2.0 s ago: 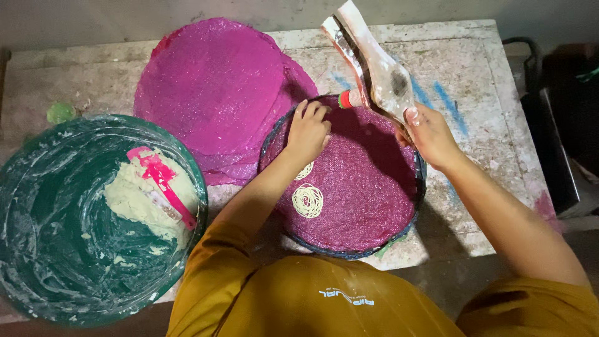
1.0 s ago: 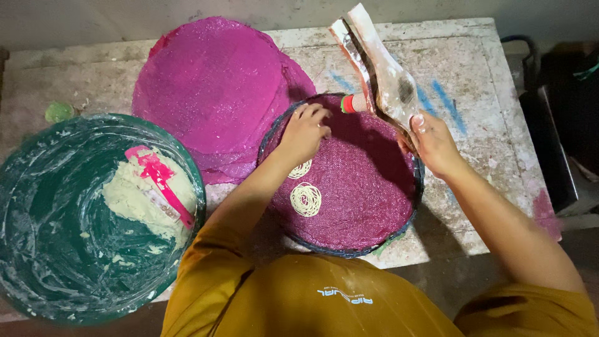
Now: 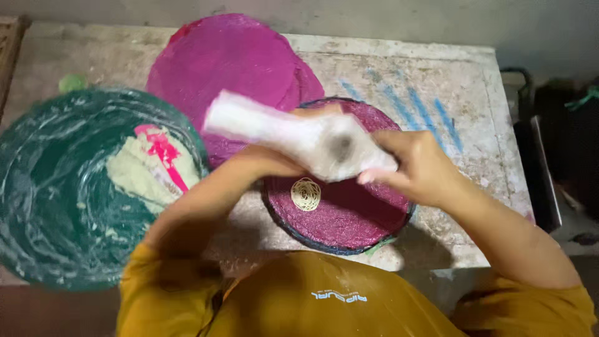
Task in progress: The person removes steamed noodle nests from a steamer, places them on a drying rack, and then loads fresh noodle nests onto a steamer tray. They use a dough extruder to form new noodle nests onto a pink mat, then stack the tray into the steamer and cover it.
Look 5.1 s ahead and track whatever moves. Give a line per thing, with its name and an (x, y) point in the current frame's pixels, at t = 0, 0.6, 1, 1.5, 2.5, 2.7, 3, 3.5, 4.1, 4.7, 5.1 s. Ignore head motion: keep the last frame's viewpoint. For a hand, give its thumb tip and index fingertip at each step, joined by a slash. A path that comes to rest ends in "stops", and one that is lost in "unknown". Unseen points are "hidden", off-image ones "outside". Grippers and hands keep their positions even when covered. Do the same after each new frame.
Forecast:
wooden dough extruder press: (323, 145) (183, 273) (129, 213) (51, 194) (53, 200) (51, 200) (47, 191) (126, 197) (54, 157) (104, 166) (90, 183)
flat dough-covered scraper stick: (164, 182) (164, 182) (164, 162) (164, 143) (152, 158) (198, 191) (190, 207) (102, 205) (127, 189) (119, 169) (87, 193)
left hand: (338, 167)/(342, 133) (151, 261)/(169, 230) (123, 231)/(145, 221) (77, 209)/(63, 203) (77, 213)/(58, 201) (74, 210)/(53, 197) (75, 196)/(58, 189) (143, 211)/(131, 183) (77, 168)/(44, 144) (114, 177)/(57, 137) (117, 192)/(97, 161)
right hand: (369, 178)/(374, 147) (248, 287)/(257, 269) (173, 152)/(163, 143) (202, 157)/(209, 149) (198, 168)/(174, 160) (223, 185)/(217, 181) (203, 196)/(205, 194) (123, 217)/(124, 210) (159, 194)/(139, 177) (138, 168)/(141, 161) (155, 202)/(136, 180)

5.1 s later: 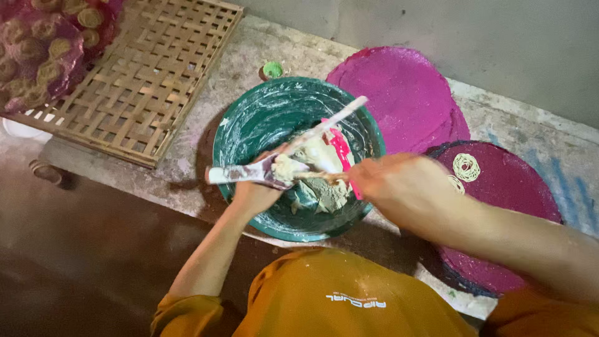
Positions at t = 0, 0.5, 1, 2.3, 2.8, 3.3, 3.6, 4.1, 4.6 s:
wooden dough extruder press: (279, 164) (288, 156) (266, 127) (459, 263) (511, 238) outside (515, 265) (514, 258) (503, 249)
flat dough-covered scraper stick: (318, 175) (325, 171) (322, 166) (359, 193) stops
round steamer tray with pink mat: (491, 215) (491, 215) (491, 215) (491, 215) (491, 215) (454, 220) (491, 226) stops
left hand: (294, 178)/(292, 148) (294, 170)/(291, 139) (285, 141)/(279, 117) (448, 277)/(453, 254) (465, 235)/(466, 198) (391, 202)/(390, 177) (451, 177)/(469, 172) (466, 197)/(485, 185) (446, 175)/(461, 180)
right hand: (372, 201)/(360, 178) (369, 190)/(358, 179) (337, 179)/(328, 158) (528, 311)/(570, 293) (534, 323)/(482, 274) (558, 333)/(554, 278) (567, 331)/(494, 300) (556, 292)/(511, 311) (534, 282)/(517, 315)

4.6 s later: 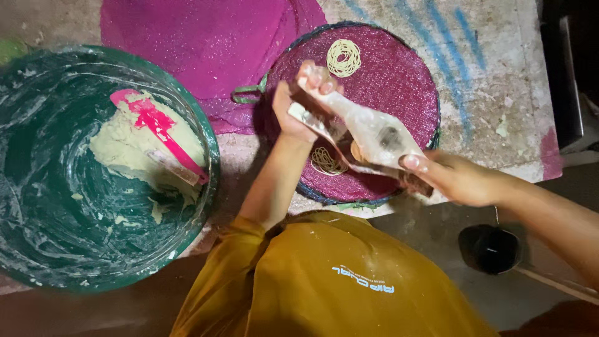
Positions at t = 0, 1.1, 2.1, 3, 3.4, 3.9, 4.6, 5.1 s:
wooden dough extruder press: (370, 139) (374, 115) (374, 101) (381, 85) (399, 66) (400, 71) (389, 63) (412, 51)
left hand: (280, 81)/(300, 79) (307, 137)/(307, 109) (303, 45)/(318, 47) (333, 53)/(351, 85) (319, 112)/(320, 83) outside/(347, 10) outside/(337, 6) (365, 3)/(383, 28)
right hand: (406, 158)/(407, 189) (410, 146)/(396, 156) (413, 115)/(409, 150) (417, 106)/(409, 126) (430, 97)/(416, 115) (435, 87)/(429, 124) (420, 78)/(418, 113) (446, 71)/(442, 97)

